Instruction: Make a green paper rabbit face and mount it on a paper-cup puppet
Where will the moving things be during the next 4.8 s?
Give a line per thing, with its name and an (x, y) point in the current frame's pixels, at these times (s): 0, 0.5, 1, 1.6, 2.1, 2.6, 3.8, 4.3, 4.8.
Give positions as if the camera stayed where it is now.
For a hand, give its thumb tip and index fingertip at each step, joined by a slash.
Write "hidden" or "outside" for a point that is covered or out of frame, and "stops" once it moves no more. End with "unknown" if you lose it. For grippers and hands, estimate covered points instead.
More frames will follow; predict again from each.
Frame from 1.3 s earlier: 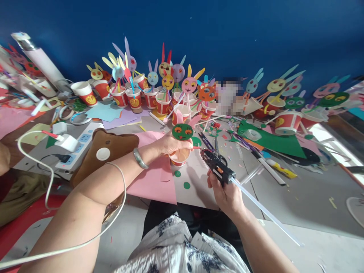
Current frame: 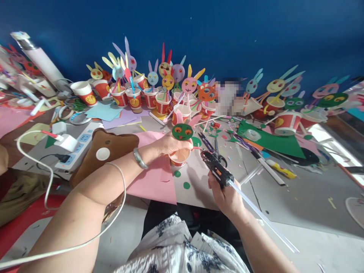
black hot glue gun: (218, 168) (217, 167) (235, 152) (233, 157) stops
small green paper circle: (187, 185) (187, 185) (187, 185) (186, 184) (187, 183) hidden (210, 151) (203, 150) (201, 150)
right hand: (210, 173)/(210, 179) (210, 174)/(210, 179) (233, 156)/(241, 149) (187, 186)/(187, 182) (187, 184)/(185, 183) (189, 191)/(186, 189) (212, 152)/(213, 151) (204, 151)/(204, 151) (201, 151)/(206, 152)

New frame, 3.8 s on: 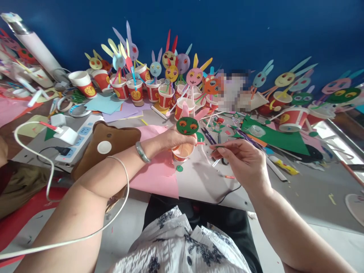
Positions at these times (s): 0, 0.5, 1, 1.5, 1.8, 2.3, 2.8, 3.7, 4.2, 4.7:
small green paper circle: (215, 146) (208, 145) (206, 145) stops
right hand: (217, 147)/(218, 146) (209, 146)/(209, 146) (206, 146)/(211, 147) (205, 146)/(208, 147) (206, 146)/(208, 146) (205, 145)/(207, 146) (202, 146)/(202, 143) (202, 147)/(200, 143) (202, 146)/(200, 144) (205, 147)/(202, 142)

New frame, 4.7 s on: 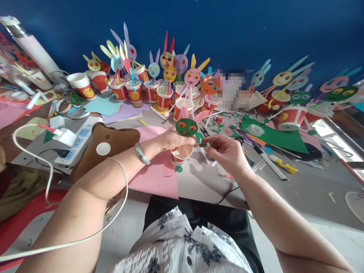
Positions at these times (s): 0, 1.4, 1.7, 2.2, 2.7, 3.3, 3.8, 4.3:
paper-cup puppet with green rabbit face: (183, 147) (183, 147) (184, 147) (193, 141) (205, 138) (205, 139) stops
left hand: (196, 142)/(195, 139) (199, 142)/(195, 141) (201, 143)/(197, 141) (204, 139)/(198, 139) (193, 134)/(189, 136) (194, 142)/(188, 142) (192, 144)/(188, 144) (179, 170)/(175, 160)
right hand: (204, 147)/(201, 142) (186, 161)/(182, 160) (188, 160)/(186, 162) (196, 155)/(194, 158) (208, 151)/(205, 153) (208, 151)/(204, 151) (227, 160)/(229, 153) (237, 155)/(242, 151)

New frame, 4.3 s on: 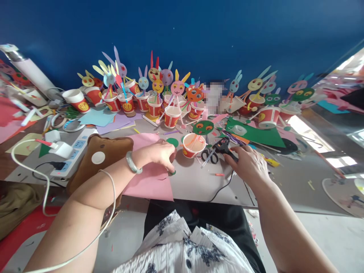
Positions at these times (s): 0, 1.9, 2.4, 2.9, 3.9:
black hot glue gun: (225, 148) (233, 185) (227, 189) (229, 190) (233, 189)
small green paper circle: (172, 172) hidden (175, 175) (186, 185) (180, 193)
left hand: (172, 172)/(168, 163) (168, 171)/(170, 172) (171, 174)/(171, 175) (185, 190)/(182, 185) (177, 199)/(178, 196)
right hand: (224, 154)/(229, 150) (246, 197)/(235, 192) (230, 206)/(228, 197) (222, 204)/(224, 204) (225, 203)/(222, 197)

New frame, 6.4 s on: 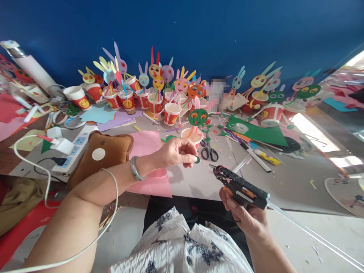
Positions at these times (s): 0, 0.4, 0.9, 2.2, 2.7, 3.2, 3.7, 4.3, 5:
black hot glue gun: (241, 188) (240, 186) (240, 186) (237, 182) (232, 180) (231, 182) (227, 175) (222, 175) (222, 174)
small green paper circle: (197, 159) hidden hidden (193, 151) (192, 148) (193, 150) (196, 151) stops
left hand: (198, 160)/(194, 154) (182, 153)/(192, 148) (176, 143)/(179, 143) (196, 151)/(195, 146) (191, 146)/(191, 145) (195, 155)/(197, 146) (198, 153)/(194, 153) (197, 152)/(193, 157) (195, 151)/(192, 156)
right hand: (228, 198)/(226, 197) (227, 196)/(225, 192) (227, 196)/(224, 192) (221, 190)/(219, 190) (216, 187)/(215, 185) (215, 187)/(217, 187) (215, 185)/(211, 185) (212, 183)/(208, 184) (211, 181)/(210, 186)

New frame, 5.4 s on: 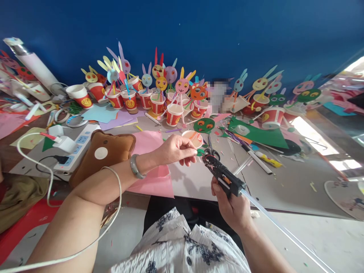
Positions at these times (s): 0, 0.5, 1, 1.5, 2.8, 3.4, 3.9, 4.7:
black hot glue gun: (224, 175) (223, 177) (222, 179) (220, 178) (220, 178) (222, 179) (228, 168) (239, 149)
small green paper circle: (200, 152) (200, 153) (200, 153) (200, 154) (198, 154) (197, 152) (186, 139) (190, 148)
left hand: (200, 152)/(195, 157) (199, 153)/(196, 157) (196, 152)/(195, 157) (196, 152)/(194, 158) (195, 152)/(193, 157) (194, 151)/(191, 155) (182, 138)/(179, 142) (186, 146)/(183, 150)
right hand: (213, 182)/(215, 190) (214, 183)/(212, 187) (213, 183)/(212, 183) (212, 184)/(211, 183) (212, 183)/(212, 184) (214, 184)/(214, 180) unknown

